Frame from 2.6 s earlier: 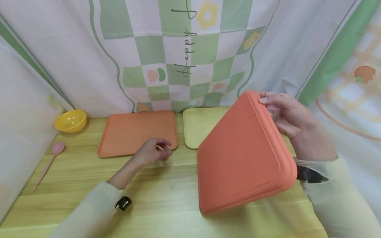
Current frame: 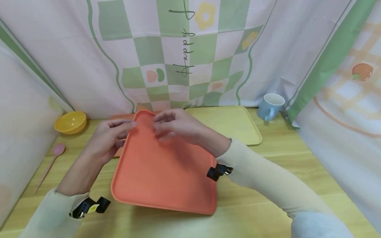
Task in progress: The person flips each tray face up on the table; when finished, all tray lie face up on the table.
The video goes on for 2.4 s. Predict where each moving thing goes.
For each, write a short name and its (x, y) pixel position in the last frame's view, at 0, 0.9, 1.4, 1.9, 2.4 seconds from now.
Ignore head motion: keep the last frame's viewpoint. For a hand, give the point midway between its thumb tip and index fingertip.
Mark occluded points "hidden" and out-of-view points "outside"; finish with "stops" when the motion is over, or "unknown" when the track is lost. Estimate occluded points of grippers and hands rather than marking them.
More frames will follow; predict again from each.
coral red tray: (165, 169) (165, 167) (170, 166) (180, 169) hidden
left hand: (146, 122) (137, 132) (137, 138) (144, 147) unknown
right hand: (163, 125) (220, 134) (220, 140) (225, 136) unknown

